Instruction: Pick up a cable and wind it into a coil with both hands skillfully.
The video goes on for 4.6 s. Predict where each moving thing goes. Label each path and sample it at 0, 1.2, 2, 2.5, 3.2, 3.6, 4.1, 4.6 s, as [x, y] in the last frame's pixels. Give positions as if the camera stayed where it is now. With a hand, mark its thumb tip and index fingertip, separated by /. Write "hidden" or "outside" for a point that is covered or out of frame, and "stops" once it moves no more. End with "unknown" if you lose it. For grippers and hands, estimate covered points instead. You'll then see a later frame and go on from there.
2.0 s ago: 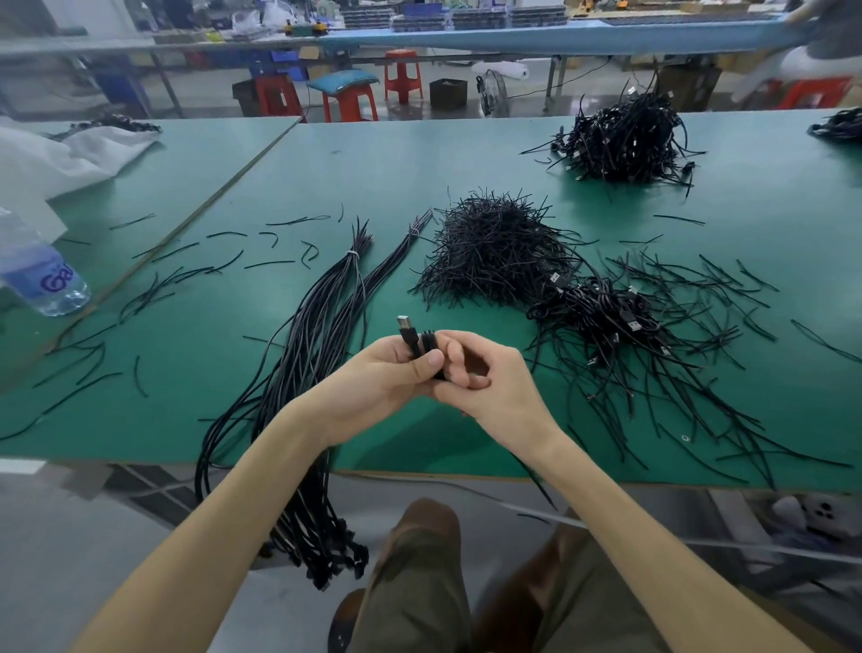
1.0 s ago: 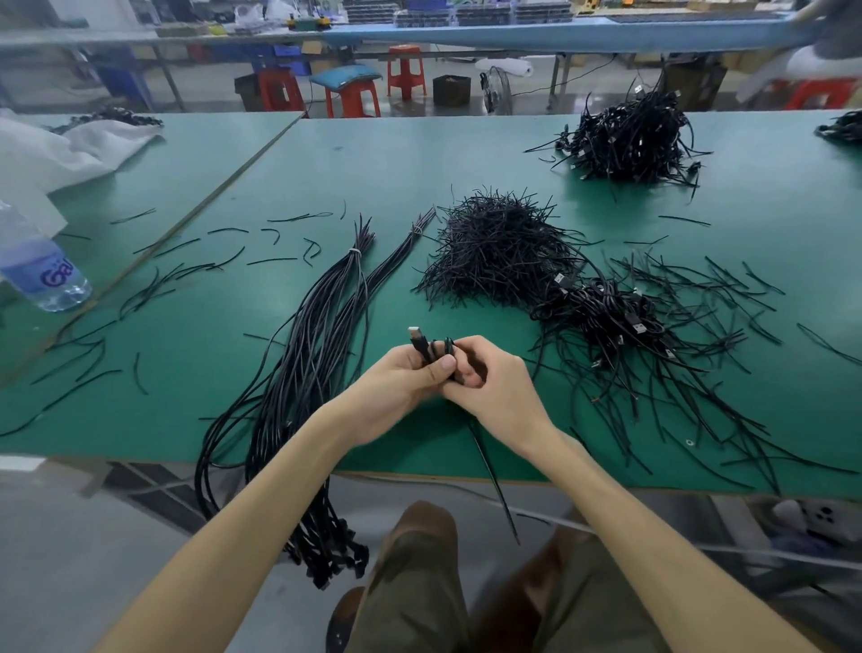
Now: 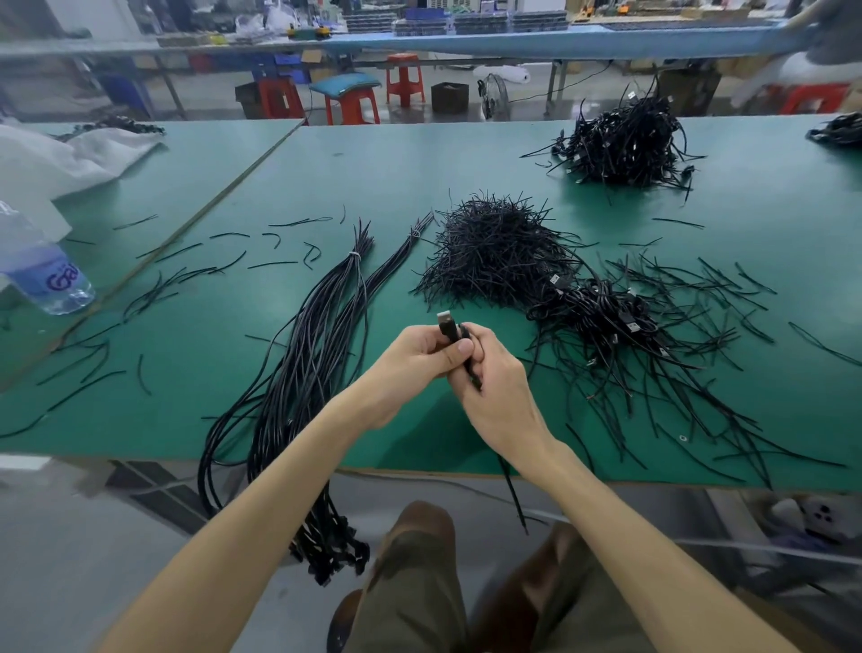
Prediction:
black USB cable: [462, 345] [453, 348] [436, 361] [455, 361] [427, 334] [412, 322] [428, 332] [435, 337]
black twist tie: hidden hidden hidden hidden [455, 363] [454, 365] [453, 344] [460, 333]
left hand: [469, 347]/[478, 359] [446, 349]/[450, 353] [427, 372]/[417, 355] [422, 372]/[453, 322] [397, 340]/[408, 343] [393, 327]/[404, 350] [405, 344]/[405, 357] [419, 345]/[413, 359]
right hand: [453, 359]/[457, 327] [445, 365]/[450, 324] [437, 377]/[439, 373] [452, 369]/[438, 362] [509, 332]/[493, 326] [469, 360]/[469, 361] [470, 344]/[466, 346] [475, 327]/[471, 354]

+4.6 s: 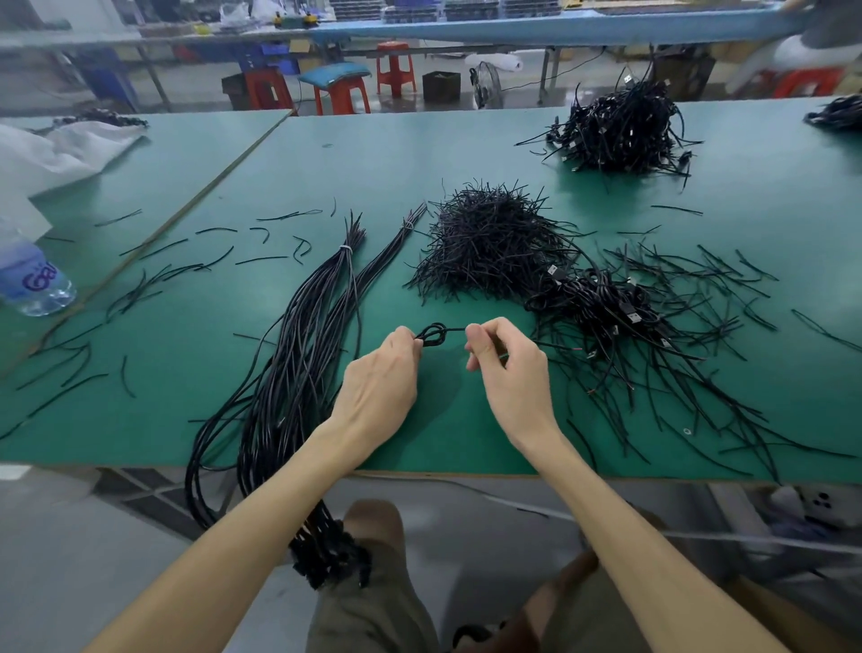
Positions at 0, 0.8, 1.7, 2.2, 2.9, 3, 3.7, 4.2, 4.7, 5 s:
black USB cable: [431, 334] [448, 345] [421, 328] [439, 354] [453, 351] [459, 342] [444, 378] [473, 330] [462, 349] [467, 339]
black twist tie: [457, 330] hidden [422, 349] hidden hidden hidden hidden hidden hidden hidden
left hand: [414, 343]/[408, 358] [425, 358]/[426, 360] [405, 321]/[405, 348] [424, 337]/[446, 363] [438, 337]/[431, 381] [445, 346]/[438, 381] [432, 378]/[473, 323] [468, 333]/[452, 340] [435, 360]/[480, 314] [475, 348]/[439, 362]
right hand: [472, 324]/[469, 351] [437, 352]/[451, 372] [436, 348]/[432, 360] [425, 374]/[431, 344] [454, 364]/[457, 364] [459, 353]/[462, 359] [466, 366]/[462, 367] [468, 355]/[471, 362] [479, 351]/[480, 361] [476, 354]/[480, 362]

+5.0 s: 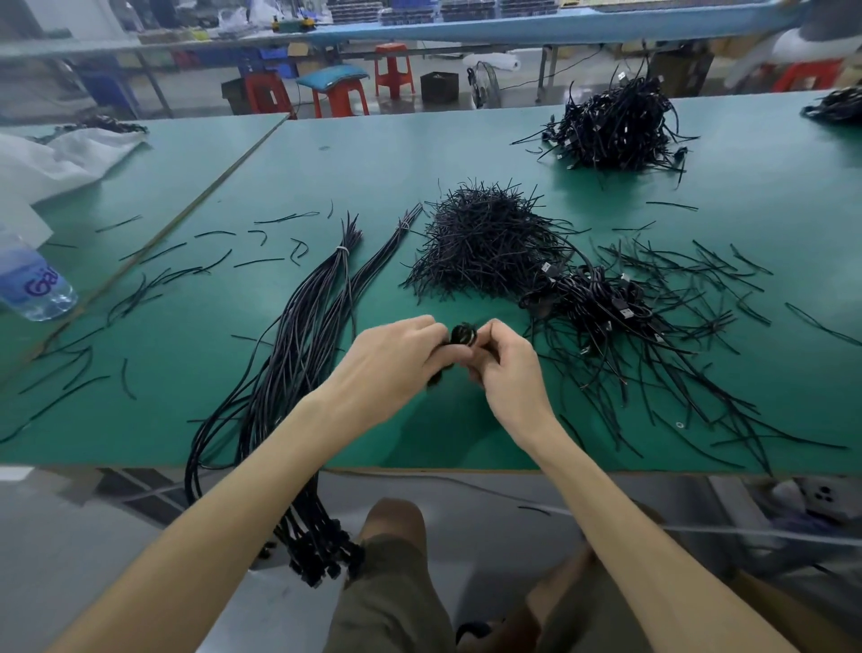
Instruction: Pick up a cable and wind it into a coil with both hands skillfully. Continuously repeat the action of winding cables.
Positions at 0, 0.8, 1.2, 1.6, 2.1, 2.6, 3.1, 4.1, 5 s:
black USB cable: [459, 337] [443, 360] [436, 357] [581, 274] [609, 284] hidden hidden hidden hidden
black USB cable: hidden hidden hidden hidden hidden hidden [387, 360] [493, 309] [428, 343]
bundle of long black cables: [296, 369] [296, 369] [296, 369] [296, 369] [292, 377] [286, 381] [293, 392] [292, 390] [282, 384]
left hand: [467, 346]/[432, 360] [450, 339]/[459, 372] [426, 365]/[427, 384] [346, 341]/[316, 337] [339, 342]/[307, 336] [337, 326]/[330, 342] [390, 346]/[384, 366] [357, 323]/[349, 293] [450, 319]/[458, 343]
right hand: [469, 352]/[473, 360] [458, 355]/[458, 358] [447, 365]/[440, 340] [599, 275]/[599, 267] [609, 299]/[630, 275] [515, 320]/[510, 293] [404, 363]/[383, 336] [530, 292]/[502, 305] [491, 332]/[448, 311]

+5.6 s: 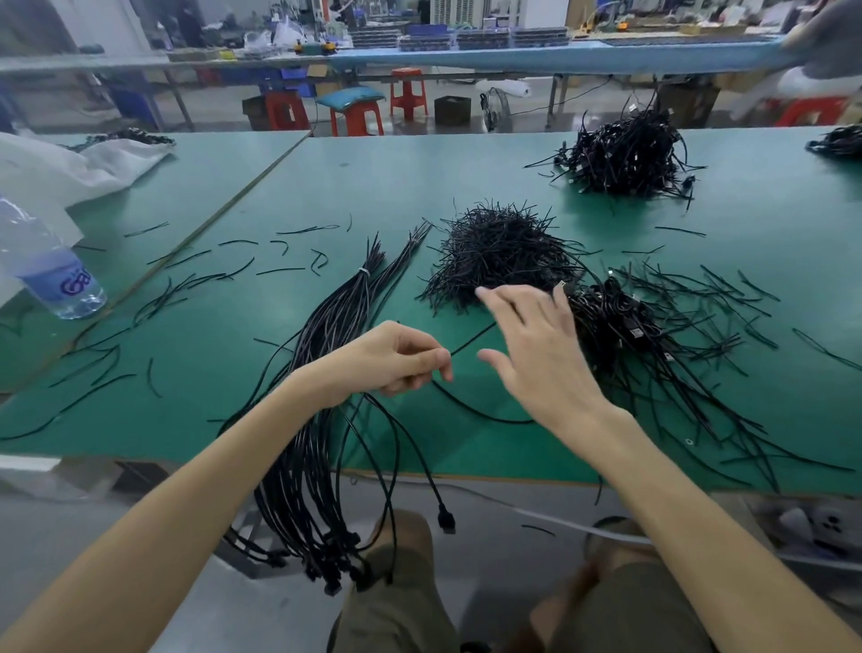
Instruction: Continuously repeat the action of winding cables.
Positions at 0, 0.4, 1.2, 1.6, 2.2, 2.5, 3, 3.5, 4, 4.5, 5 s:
black USB cable: [455, 351] [444, 330] [465, 361] [453, 358] [466, 382] [462, 360] [431, 360] [450, 351] [426, 343] [444, 356] [462, 361]
left hand: [448, 354]/[447, 377] [412, 308]/[440, 311] [471, 368]/[483, 384] [444, 324]/[487, 323] [469, 392]/[474, 421] [459, 370]/[475, 385] [405, 297]/[429, 297] [457, 345]/[479, 355] [422, 313]/[441, 311] [453, 330]/[482, 345] [455, 353]/[452, 372]
right hand: [481, 352]/[487, 288] [471, 357]/[470, 367] [472, 319]/[492, 381] [463, 334]/[468, 386] [455, 342]/[496, 390] [474, 317]/[498, 375] [441, 370]/[469, 421] [463, 312]/[477, 367] [440, 354]/[453, 397] [440, 382]/[437, 345] [470, 378]/[452, 370]

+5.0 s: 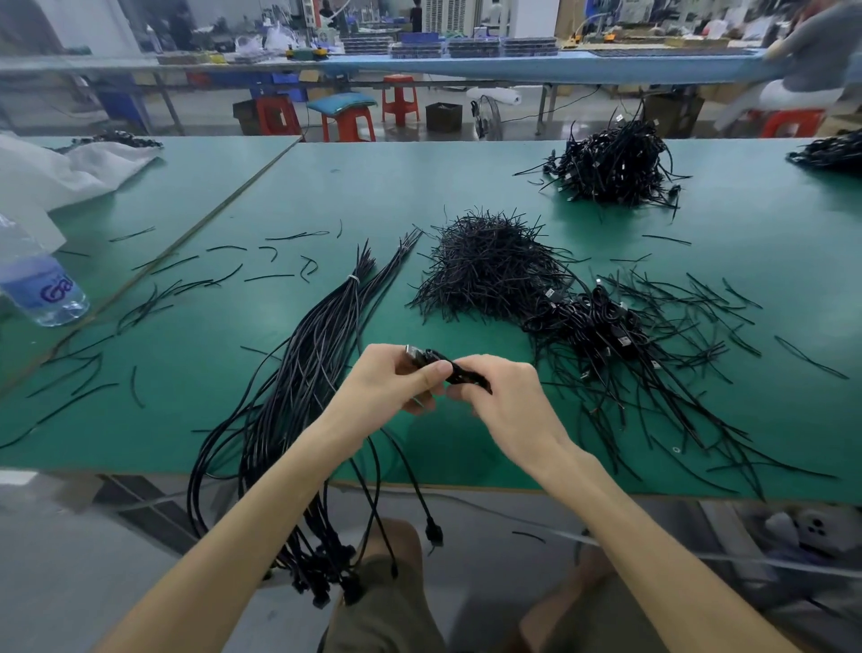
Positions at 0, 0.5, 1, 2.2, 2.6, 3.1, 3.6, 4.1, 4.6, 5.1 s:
black USB cable: [451, 370] [440, 384] [379, 306] [398, 315] [407, 317] [429, 329] [437, 334] [433, 335] [432, 345] [425, 344]
black twist tie: hidden hidden hidden hidden [439, 334] [427, 347] [428, 352] hidden hidden hidden
left hand: [444, 363]/[441, 381] [453, 389]/[424, 406] [375, 315]/[387, 337] [391, 320]/[402, 351] [397, 321]/[408, 352] [419, 328]/[418, 362] [423, 329]/[421, 365] [415, 333]/[406, 359] [414, 323]/[441, 359] [407, 322]/[397, 374]
right hand: [459, 388]/[441, 379] [470, 392]/[449, 397] [474, 310]/[493, 289] [471, 314]/[476, 326] [437, 338]/[443, 342] [424, 354]/[429, 358] [423, 356]/[427, 356] [415, 347]/[435, 324] [410, 362]/[418, 344] [420, 360]/[426, 364]

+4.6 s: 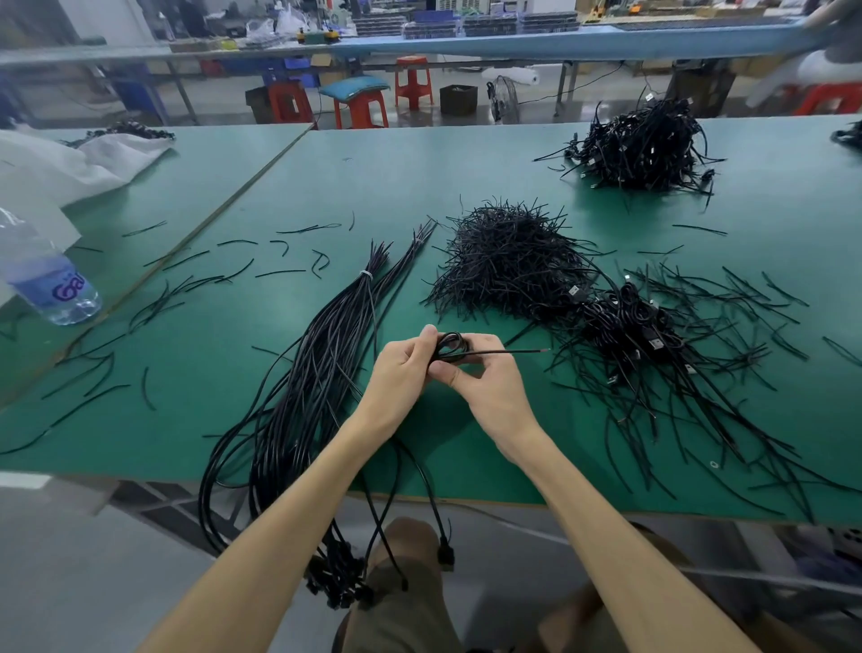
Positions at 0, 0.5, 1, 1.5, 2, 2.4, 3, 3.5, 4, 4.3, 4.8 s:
black USB cable: [450, 347] [443, 346] [450, 349] [442, 373] [460, 333] [448, 350] [458, 343] [440, 355] [447, 355] [464, 358] [445, 344]
left hand: [431, 324]/[460, 363] [424, 323]/[413, 377] [416, 327]/[436, 336] [420, 370]/[478, 321] [458, 338]/[434, 371] [437, 335]/[451, 366] [454, 345]/[424, 362] [428, 347]/[440, 330] [445, 366]/[458, 348] [419, 354]/[481, 335] [452, 328]/[436, 325]
right hand: [427, 365]/[435, 346] [437, 362]/[444, 367] [469, 355]/[465, 363] [467, 369]/[454, 362] [458, 357]/[462, 366] [462, 362]/[461, 371] [452, 369]/[450, 373] [455, 365]/[453, 372] [457, 366]/[456, 373] [457, 367]/[442, 361] [466, 376]/[458, 378]

